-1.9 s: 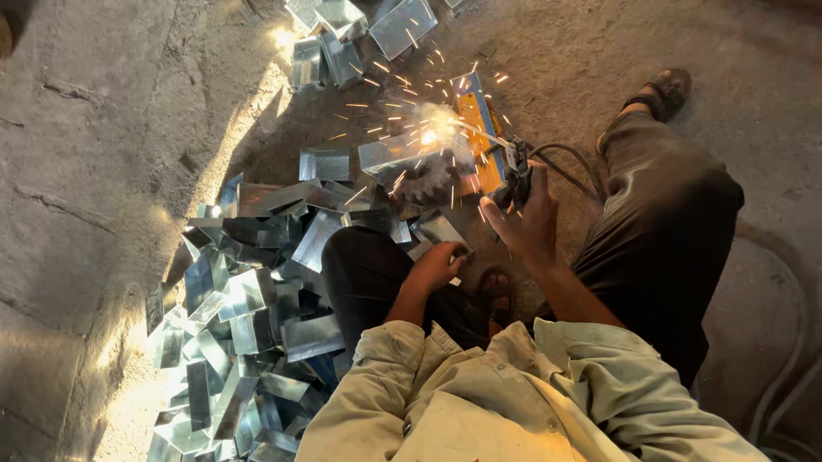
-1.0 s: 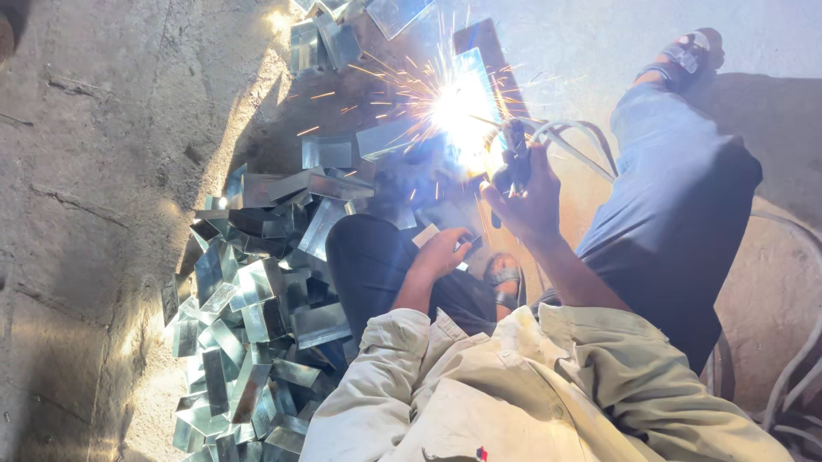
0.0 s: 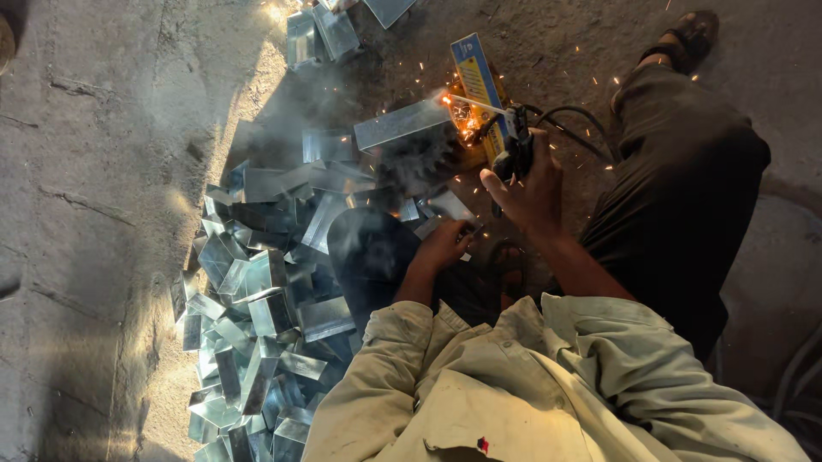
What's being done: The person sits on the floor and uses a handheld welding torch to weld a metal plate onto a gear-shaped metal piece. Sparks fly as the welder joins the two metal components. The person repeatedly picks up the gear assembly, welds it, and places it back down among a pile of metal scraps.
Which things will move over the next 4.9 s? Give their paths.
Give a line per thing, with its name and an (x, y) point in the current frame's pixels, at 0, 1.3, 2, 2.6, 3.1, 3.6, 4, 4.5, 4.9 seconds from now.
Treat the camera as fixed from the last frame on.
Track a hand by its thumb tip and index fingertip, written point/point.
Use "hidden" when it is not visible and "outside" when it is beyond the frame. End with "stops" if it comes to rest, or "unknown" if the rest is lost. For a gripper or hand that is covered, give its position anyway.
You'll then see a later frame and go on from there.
black welding electrode holder with rod: (516, 145) (529, 139) (538, 137) (504, 149) (493, 151) (494, 155) (497, 153) (495, 152) (503, 146)
folded sheet metal box: (402, 127) (409, 125) (379, 97) (386, 104) (394, 104) stops
left hand: (472, 239)/(472, 229) (404, 145)/(375, 105) (395, 121)/(391, 116) (383, 106)/(385, 109) (394, 111)/(396, 115) (397, 112)/(397, 122) (399, 113)/(383, 125) (398, 113)/(397, 125) (396, 115)/(392, 116)
right hand: (486, 170)/(516, 139) (497, 161)/(529, 134) (501, 157)/(536, 129) (474, 172)/(505, 135) (466, 180)/(497, 133) (468, 183)/(497, 140) (471, 179)/(501, 135) (470, 180)/(495, 140) (472, 169)/(500, 136)

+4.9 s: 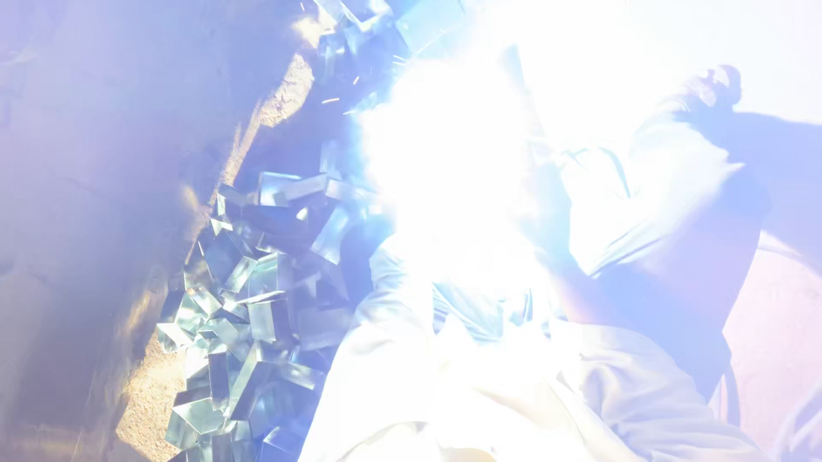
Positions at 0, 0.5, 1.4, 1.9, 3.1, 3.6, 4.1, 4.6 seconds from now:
black welding electrode holder with rod: (532, 178) (543, 172) (538, 184) (567, 180) (549, 188) (530, 179) stops
folded sheet metal box: hidden hidden hidden hidden (256, 237) (411, 153) (421, 143) (432, 147)
left hand: (424, 137)/(419, 137) (417, 137)/(414, 134) (298, 176)/(305, 181) (282, 351)/(267, 344) (244, 217)/(241, 227) (438, 162)/(437, 118) (421, 162)/(433, 122) (473, 251)/(468, 229)
right hand: (500, 196)/(530, 167) (508, 192)/(541, 162) (507, 199)/(535, 181) (548, 189)/(565, 201) (533, 185)/(548, 183) (496, 206)/(541, 164) (492, 206)/(536, 160) (493, 207)/(545, 162)

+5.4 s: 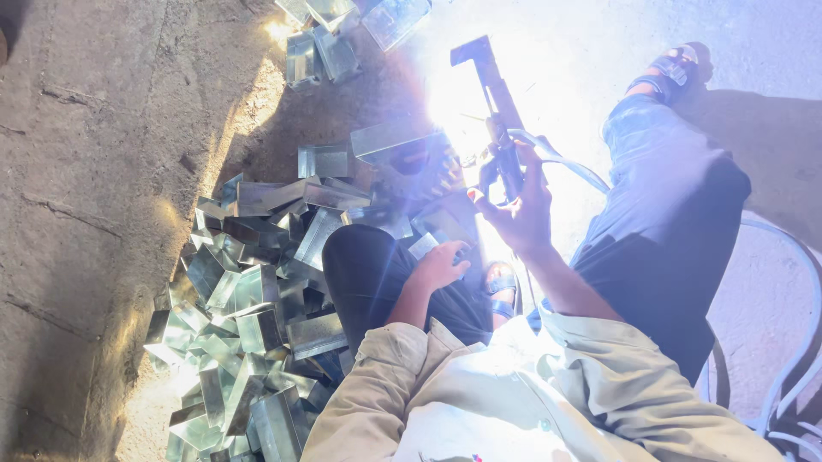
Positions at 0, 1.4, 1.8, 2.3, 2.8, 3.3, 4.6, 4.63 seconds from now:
black welding electrode holder with rod: (506, 160) (520, 152) (515, 154) (493, 167) (491, 170) (525, 177) (482, 177) (482, 178)
folded sheet metal box: (397, 139) (398, 135) (385, 130) (385, 122) (390, 134) stops
left hand: (467, 266)/(466, 248) (412, 151)/(393, 125) (377, 125)/(368, 122) (385, 134)/(388, 136) (506, 310)/(504, 294) (492, 278)/(485, 264) (477, 287)/(470, 268) (478, 287)/(470, 268)
right hand: (470, 191)/(514, 142) (482, 183)/(535, 140) (478, 184)/(529, 140) (468, 195)/(507, 144) (460, 199)/(502, 150) (493, 188)/(529, 151) (457, 208)/(494, 157) (458, 208)/(495, 157)

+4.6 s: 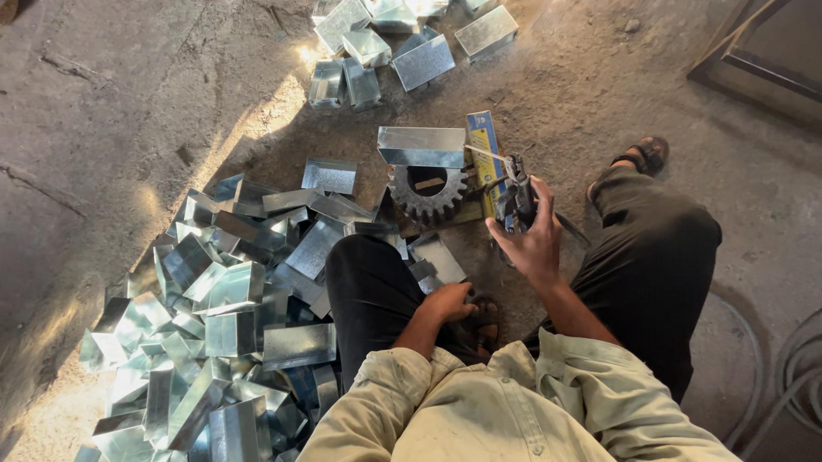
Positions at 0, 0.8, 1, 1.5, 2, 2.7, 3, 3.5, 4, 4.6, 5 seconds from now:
black welding electrode holder with rod: (518, 196) (521, 193) (522, 194) (528, 194) (549, 187) (558, 182) (558, 182) (549, 188) (541, 190) (546, 187) (553, 181)
folded sheet metal box: (421, 146) (421, 146) (421, 146) (421, 146) (421, 146) (427, 154) (435, 152) (446, 155) (456, 154) stops
left hand: (475, 310)/(469, 292) (478, 309)/(471, 289) (478, 309)/(470, 290) (478, 311)/(472, 294) (471, 265)/(472, 253) (419, 132)/(423, 135) (433, 187)/(438, 172) (432, 152)/(443, 138) (460, 258)/(464, 247) (476, 280)/(476, 273) (448, 193)/(444, 184)
right hand: (489, 221)/(534, 178) (493, 218)/(539, 176) (493, 218)/(540, 177) (495, 219)/(538, 179) (513, 213)/(560, 173) (520, 201)/(576, 167) (518, 204)/(574, 169) (514, 211)/(565, 173) (506, 211)/(557, 176) (511, 211)/(555, 172) (516, 204)/(570, 170)

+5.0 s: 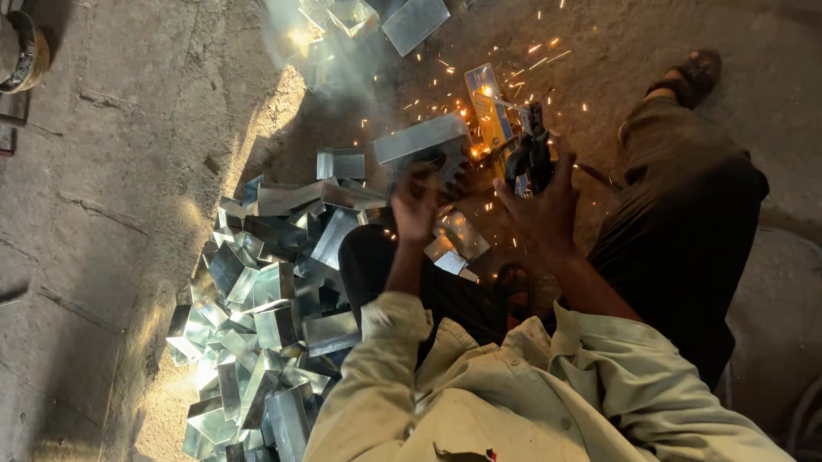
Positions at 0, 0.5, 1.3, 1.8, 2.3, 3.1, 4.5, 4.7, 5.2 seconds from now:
black welding electrode holder with rod: (533, 151) (529, 158) (522, 165) (512, 165) (518, 162) (516, 168) (544, 146) (541, 150) (529, 156)
folded sheet metal box: (420, 142) (395, 113) (421, 121) (412, 133) (412, 133) (412, 133) hidden hidden hidden
left hand: (436, 179)/(432, 169) (411, 124)/(390, 128) (428, 119)/(425, 119) (463, 211)/(461, 211) (498, 247)/(497, 239) (496, 251)/(495, 247) outside (333, 101)/(338, 84) (274, 367)/(250, 373)
right hand: (498, 183)/(549, 137) (494, 184)/(545, 135) (489, 187)/(535, 138) (478, 197)/(525, 144) (485, 195)/(532, 144) (483, 196)/(526, 146) (505, 174)/(558, 130) (506, 177)/(557, 132) (503, 179)/(544, 138)

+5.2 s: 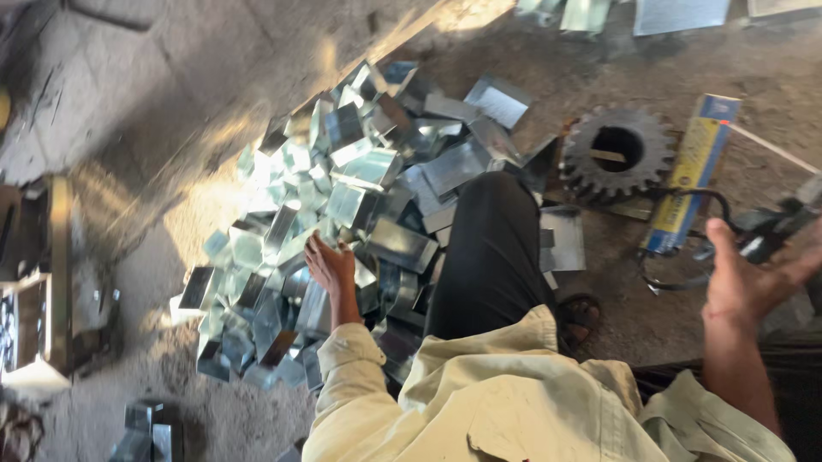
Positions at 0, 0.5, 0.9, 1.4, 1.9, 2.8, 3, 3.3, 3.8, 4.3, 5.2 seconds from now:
black welding electrode holder with rod: (777, 228) (772, 224) (792, 229) (782, 225) (758, 220) (756, 216) (751, 218) (753, 219) (753, 222) (749, 226) (787, 230)
folded sheet metal box: (316, 308) (314, 307) (357, 259) (631, 122) (663, 128) (651, 134) (651, 134) (651, 134) (651, 134) (651, 134) (658, 84)
left hand: (340, 242)/(317, 233) (338, 247)/(310, 256) (358, 249)/(356, 241) (628, 102)/(638, 93) (631, 137)/(643, 119) (583, 286)/(586, 272) (581, 287)/(584, 273) (586, 288)/(589, 276) (586, 291)/(590, 277) (581, 289)/(585, 275) (644, 114)/(626, 87)
right hand: (714, 230)/outside (722, 228)/(803, 219) (720, 230)/outside (710, 226)/(819, 217) (688, 227)/(799, 209) (689, 229)/(780, 210) (684, 225)/(788, 209) (682, 226)/(792, 209) (682, 226)/(787, 212) (688, 235)/(778, 213) (711, 228)/outside

